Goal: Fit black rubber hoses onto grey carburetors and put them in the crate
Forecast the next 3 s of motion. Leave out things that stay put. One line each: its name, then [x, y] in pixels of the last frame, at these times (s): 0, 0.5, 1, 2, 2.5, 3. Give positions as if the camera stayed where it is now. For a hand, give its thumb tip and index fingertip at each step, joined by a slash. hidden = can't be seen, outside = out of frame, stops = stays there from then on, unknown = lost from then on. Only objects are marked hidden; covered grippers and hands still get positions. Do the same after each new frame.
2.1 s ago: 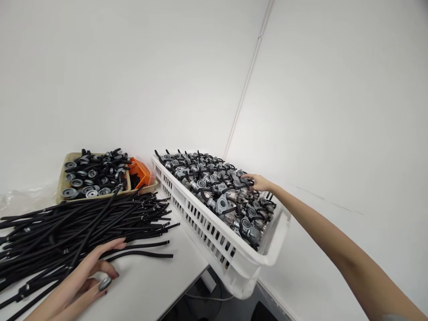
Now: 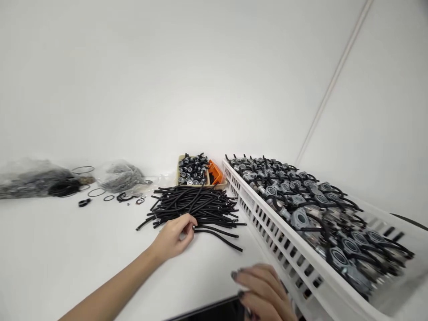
black rubber hose: [215, 234] [200, 232] [191, 229] [190, 227] stops
left hand: [189, 229]/[195, 227] [169, 213]/[172, 213] [158, 218]/[155, 214] [163, 231]/[161, 223] stops
right hand: [237, 289]/[231, 288] [229, 238]/[232, 239] [230, 242]/[229, 239] [226, 227]/[223, 223] [227, 228]/[224, 222] unknown

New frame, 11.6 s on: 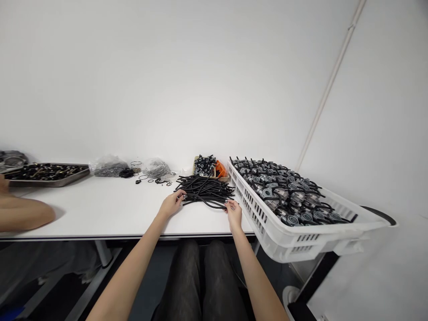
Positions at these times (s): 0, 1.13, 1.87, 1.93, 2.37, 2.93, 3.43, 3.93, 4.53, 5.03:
black rubber hose: [205, 202] [203, 202] [203, 200] [203, 200] [203, 203] [203, 205] [203, 208] [203, 204] [203, 203] [191, 204]
left hand: [185, 198]/[185, 194] [181, 195]/[181, 192] [181, 194]/[180, 191] [182, 194]/[181, 191] [184, 198]/[184, 194] [185, 200]/[185, 196] [185, 198]/[184, 195] [184, 198]/[183, 195] [184, 200]/[182, 196] [145, 181]/[140, 184]

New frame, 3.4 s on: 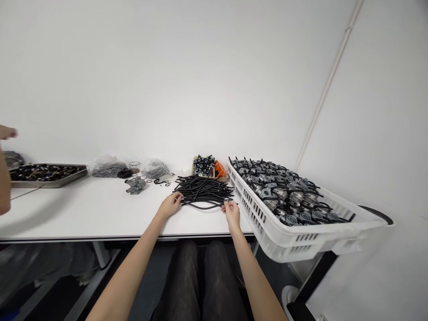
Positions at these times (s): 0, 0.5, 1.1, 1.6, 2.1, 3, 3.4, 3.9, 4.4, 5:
black rubber hose: [202, 208] [202, 205] [202, 204] [191, 203] stops
grey carburetor: [136, 185] [136, 185] [136, 185] [136, 185] [134, 188] [190, 215] [215, 215] [211, 211] stops
small black and metal cap fitting: hidden hidden hidden hidden hidden [220, 164] [223, 195] [221, 200] stops
left hand: [184, 199]/[183, 195] [183, 199]/[182, 195] [183, 200]/[181, 196] [143, 181]/[139, 184] [132, 191]/[126, 195] [190, 204]/[184, 213] [218, 206]/[211, 213] [218, 216]/[208, 196] [220, 214]/[213, 201] [219, 214]/[213, 201]
right hand: [224, 200]/[224, 198] [223, 200]/[223, 199] [223, 200]/[222, 203] [210, 175]/[210, 175] unknown

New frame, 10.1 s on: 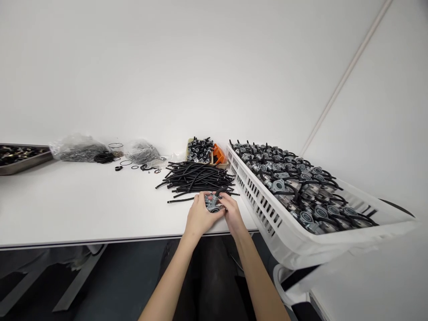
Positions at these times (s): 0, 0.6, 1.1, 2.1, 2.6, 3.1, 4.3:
right hand: [218, 197]/[214, 193] [215, 199]/[221, 200] [212, 199]/[212, 193] [217, 198]/[217, 196] [215, 199]/[214, 196] [212, 198]/[215, 194] [214, 198]/[219, 195]

